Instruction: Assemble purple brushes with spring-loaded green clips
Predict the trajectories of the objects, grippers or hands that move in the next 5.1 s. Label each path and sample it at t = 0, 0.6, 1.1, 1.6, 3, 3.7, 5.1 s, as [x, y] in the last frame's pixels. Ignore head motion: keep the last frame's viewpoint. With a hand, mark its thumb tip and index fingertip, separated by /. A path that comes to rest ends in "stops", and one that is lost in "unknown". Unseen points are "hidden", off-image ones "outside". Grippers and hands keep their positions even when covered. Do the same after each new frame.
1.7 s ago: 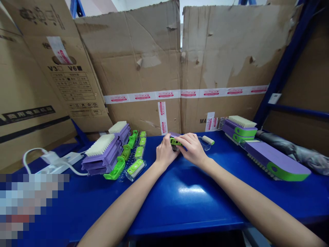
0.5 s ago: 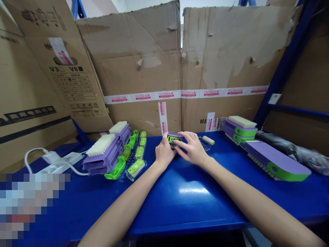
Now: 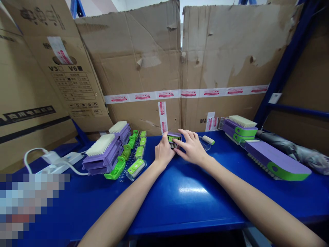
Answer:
white and green roller insert: [209, 140] [209, 140] [209, 140] [209, 140] [209, 140] [209, 140] [192, 130]
clear plastic cap: [206, 145] [206, 145] [202, 140] [199, 135] [187, 139] [186, 139] [193, 148]
left hand: [173, 146]/[167, 132] [171, 144]/[171, 133] [175, 141]/[160, 131] [175, 140]/[163, 130] [179, 148]/[180, 134] [179, 148]/[180, 135] [176, 145]/[176, 133]
right hand: [176, 149]/[174, 141] [175, 150]/[172, 141] [193, 137]/[194, 131] [198, 135]/[200, 125] [184, 139]/[185, 127] [183, 139]/[184, 128] [191, 133]/[190, 126]

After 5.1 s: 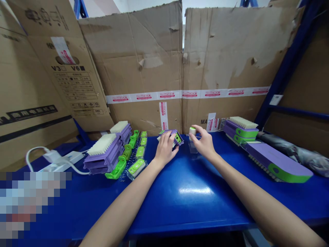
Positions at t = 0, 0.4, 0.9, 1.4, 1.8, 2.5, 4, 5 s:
white and green roller insert: [193, 131] [184, 137] [183, 138] [181, 137] [180, 137] [180, 138] [184, 144] [184, 146]
left hand: [176, 145]/[177, 133] [176, 147]/[179, 135] [176, 146]/[179, 134] [178, 146]/[176, 133] [176, 145]/[176, 133] [178, 145]/[178, 135] [179, 150]/[183, 138] [178, 150]/[183, 141]
right hand: [192, 134]/[191, 126] [183, 141]/[180, 133] [183, 142]/[185, 126] [183, 142]/[182, 123] [181, 142]/[181, 126] [179, 142]/[182, 127] [184, 137]/[180, 139] [185, 140]/[182, 141]

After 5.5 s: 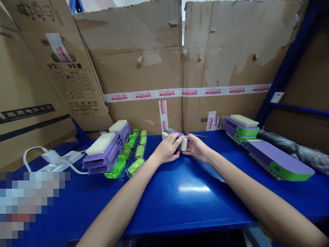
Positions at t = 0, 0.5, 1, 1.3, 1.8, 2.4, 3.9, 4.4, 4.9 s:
purple brush with green end: [172, 134] [171, 135] [170, 135] [170, 135] [169, 136] [171, 135] [174, 137] [179, 142] [180, 141]
white and green roller insert: [184, 144] [183, 144] [183, 145] [183, 145] [180, 139] [179, 138] hidden [186, 141] [187, 139]
clear plastic cap: hidden hidden hidden hidden hidden [197, 141] hidden [187, 140] [188, 138]
left hand: [178, 150]/[184, 137] [177, 146]/[183, 138] [176, 146]/[182, 138] [176, 147]/[182, 139] [176, 145]/[178, 132] [175, 145]/[176, 130] [184, 149]/[186, 137] [176, 146]/[178, 135] [179, 145]/[177, 133]
right hand: [185, 138]/[182, 140] [184, 137]/[180, 140] [185, 138]/[181, 140] [184, 138]/[181, 140] [186, 132]/[183, 130] [191, 147]/[198, 132] [182, 141]/[185, 127] [181, 141]/[186, 126] [182, 138]/[187, 123]

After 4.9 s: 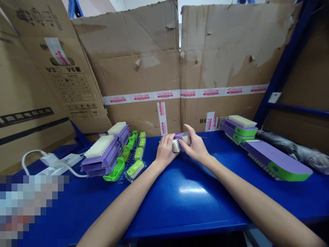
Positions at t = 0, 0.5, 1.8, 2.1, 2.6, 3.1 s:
purple brush with green end: [179, 143] hidden [191, 141] [198, 149] [202, 149] [198, 147]
clear plastic cap: [186, 139] hidden [190, 122] [185, 138] stops
left hand: [178, 146]/[175, 134] [177, 145]/[166, 131] [196, 160]/[183, 143] [188, 152]/[178, 140] [189, 155]/[185, 142] [183, 151]/[182, 140]

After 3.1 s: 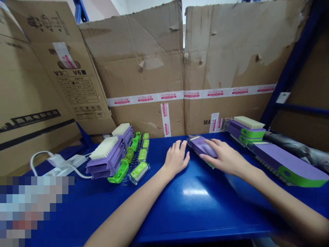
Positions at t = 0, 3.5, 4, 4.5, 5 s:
purple brush with green end: [204, 149] hidden [286, 150] stops
left hand: [187, 152]/[187, 141] [184, 152]/[183, 141] [185, 152]/[183, 141] [180, 156]/[182, 155] [181, 159]/[182, 160]

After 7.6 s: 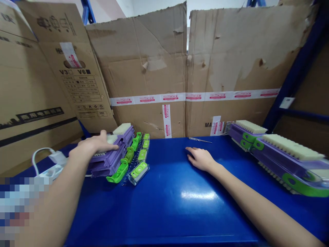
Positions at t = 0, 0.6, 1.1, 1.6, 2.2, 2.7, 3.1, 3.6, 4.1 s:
purple brush body with white bristles: hidden [105, 142] [171, 143] [185, 154] [185, 149] [185, 148] [184, 148] [184, 146] [185, 145]
right hand: [189, 155]/[186, 148] [189, 155]/[186, 148] [191, 154]/[187, 148] [199, 145]/[195, 140] [195, 143]/[193, 137] [195, 144]/[192, 137] [195, 143]/[193, 137] [190, 155]/[191, 138] [187, 153]/[190, 138]

